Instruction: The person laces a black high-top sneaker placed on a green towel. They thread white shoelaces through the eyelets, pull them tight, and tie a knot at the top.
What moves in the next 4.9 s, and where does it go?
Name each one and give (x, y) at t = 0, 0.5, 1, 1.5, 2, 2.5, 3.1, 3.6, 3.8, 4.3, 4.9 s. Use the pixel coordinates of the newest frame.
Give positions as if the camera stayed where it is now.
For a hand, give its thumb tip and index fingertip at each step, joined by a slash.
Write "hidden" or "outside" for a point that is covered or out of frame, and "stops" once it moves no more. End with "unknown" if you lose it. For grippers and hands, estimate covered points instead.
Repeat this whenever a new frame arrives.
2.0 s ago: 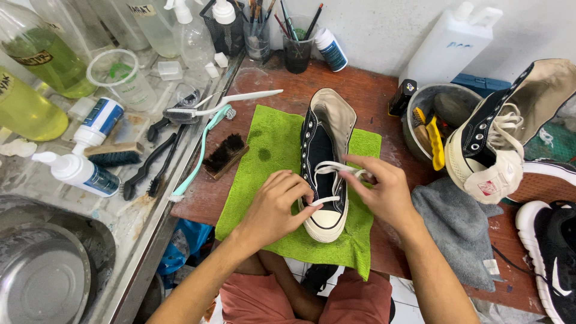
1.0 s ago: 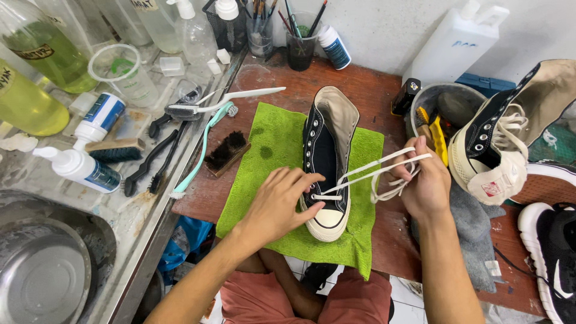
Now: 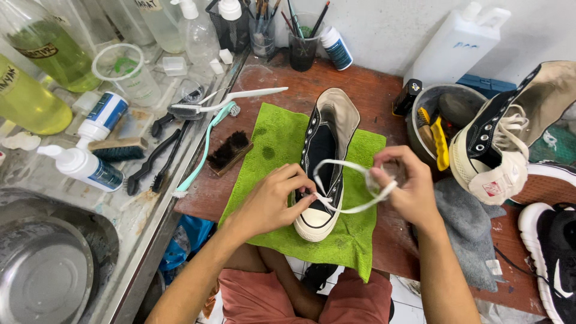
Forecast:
white shoelace: (356, 171) (327, 183) (360, 163) (380, 144) (375, 111) (379, 143) (333, 172) stops
left hand: (311, 198)/(315, 192) (323, 180)/(336, 171) (357, 119)/(364, 102) (395, 90)/(405, 80) (343, 117)/(352, 129) (316, 179)/(317, 153) (334, 141)/(336, 130) (335, 147)/(338, 136) (333, 147)/(337, 136) (329, 151)/(335, 143) (335, 158)/(345, 145)
right hand: (371, 170)/(376, 160) (333, 184)/(335, 173) (392, 146)/(385, 164) (426, 93)/(414, 96) (484, 74)/(461, 109) (481, 81)/(456, 123) (354, 147)/(345, 125) (348, 147)/(348, 139) (345, 153)/(343, 141) (366, 144)/(356, 134) (347, 154)/(343, 144)

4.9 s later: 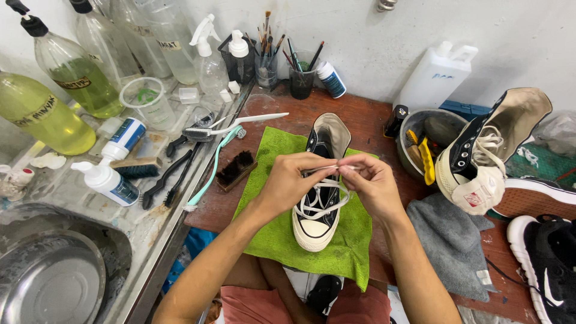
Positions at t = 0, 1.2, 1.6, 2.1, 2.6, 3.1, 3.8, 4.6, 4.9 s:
white shoelace: (327, 185) (329, 185) (358, 175) (345, 192) (330, 209) (323, 218) (331, 196) (337, 183) (330, 180)
left hand: (331, 171)/(339, 159) (337, 166)/(335, 157) (336, 188)/(340, 174) (319, 203)/(321, 194) (319, 212)/(325, 192) (311, 213)/(318, 207) (327, 182)/(333, 175) (337, 155)/(341, 141) (335, 150)/(342, 140)
right hand: (342, 169)/(338, 160) (361, 159)/(354, 151) (472, 139)/(462, 141) unknown

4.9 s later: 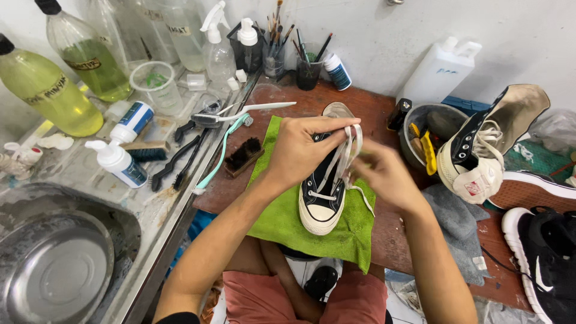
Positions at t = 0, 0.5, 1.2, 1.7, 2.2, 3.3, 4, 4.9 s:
white shoelace: (344, 160) (343, 163) (343, 163) (347, 160) (348, 164) (348, 158) (363, 128) (386, 96)
left hand: (349, 132)/(357, 122) (349, 131)/(357, 121) (348, 132)/(357, 121) (354, 134)/(364, 122) (365, 124)/(376, 111) (331, 187)/(338, 185) (384, 72)/(392, 58) (449, 2)/outside
right hand: (351, 159)/(342, 153) (331, 187)/(325, 182) (336, 184)/(329, 188) (332, 194)/(327, 191) (356, 137)/(353, 137) (381, 119)/(378, 119) (393, 82)/(393, 77) (423, 30)/(420, 20)

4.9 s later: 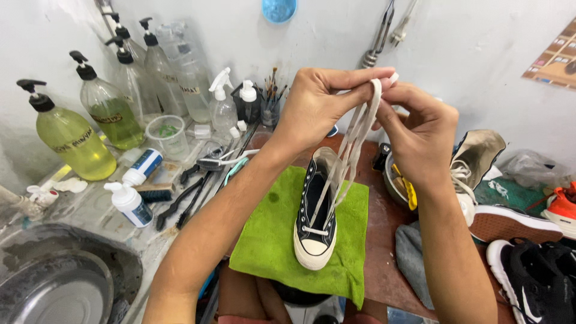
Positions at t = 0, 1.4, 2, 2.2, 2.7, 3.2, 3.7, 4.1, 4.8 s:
white shoelace: (353, 144) (377, 109) (365, 114) (370, 87) (364, 103) (352, 160) (344, 168) (340, 173) (327, 189)
left hand: (383, 87)/(392, 71) (441, 12)/outside outside outside outside (377, 80)/(384, 69) (374, 77)/(379, 64) (370, 70)/(374, 62) (359, 90)/(360, 80)
right hand: (374, 100)/(371, 94) (403, 29)/(386, 45) (374, 88)/(355, 88) (357, 109)/(338, 111) (341, 169)/(327, 173) (336, 229)/(327, 242) (327, 239)/(321, 250) (323, 243)/(318, 248) (331, 231)/(323, 232)

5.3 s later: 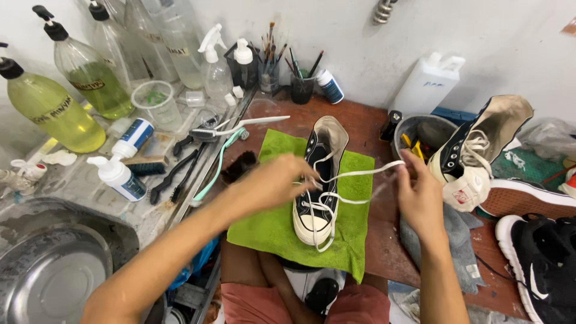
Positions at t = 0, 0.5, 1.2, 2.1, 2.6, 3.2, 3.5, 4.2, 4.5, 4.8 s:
white shoelace: (328, 195) (320, 208) (315, 205) (315, 200) (316, 198) (319, 198) (320, 197) (323, 193) (320, 192) (333, 189)
left hand: (309, 185)/(315, 180) (310, 208)/(312, 208) (295, 208)/(305, 199) (309, 212)/(308, 207) (308, 212)/(313, 196) (313, 199)/(317, 195) (312, 197)/(318, 193) (313, 193)/(316, 192) (302, 166)/(309, 164) (303, 163)/(311, 154)
right hand: (397, 168)/(395, 153) (326, 204)/(318, 197) (324, 208)/(319, 202) (327, 200)/(320, 196) (331, 195)/(323, 193) (327, 204)/(319, 194) (327, 193)/(327, 196) (333, 191)/(330, 185) (348, 192)/(350, 193) (361, 185)/(362, 186)

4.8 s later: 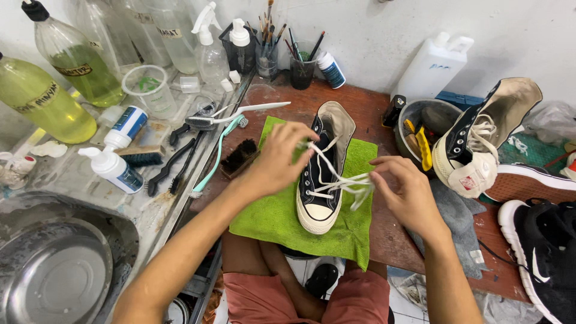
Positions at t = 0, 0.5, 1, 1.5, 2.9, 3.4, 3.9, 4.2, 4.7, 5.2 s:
white shoelace: (340, 181) (349, 181) (342, 189) (274, 183) (277, 180) (355, 188) (382, 222) (373, 227) (373, 233) (344, 227)
left hand: (309, 154)/(317, 145) (341, 198)/(342, 185) (315, 197)/(305, 203) (177, 121)/(197, 159) (348, 185)/(360, 172) (349, 187)/(355, 188) (370, 284)/(384, 280) (362, 218)/(379, 197) (338, 182)/(345, 175) (335, 192)/(339, 190)
right hand: (369, 177)/(370, 177) (409, 156)/(401, 173) (441, 151)/(434, 156) (335, 192)/(330, 185) (356, 179)/(350, 172) (373, 173)/(366, 165) (395, 140)/(392, 137) (387, 147)/(381, 145) (383, 173)/(375, 168) (342, 190)/(341, 183)

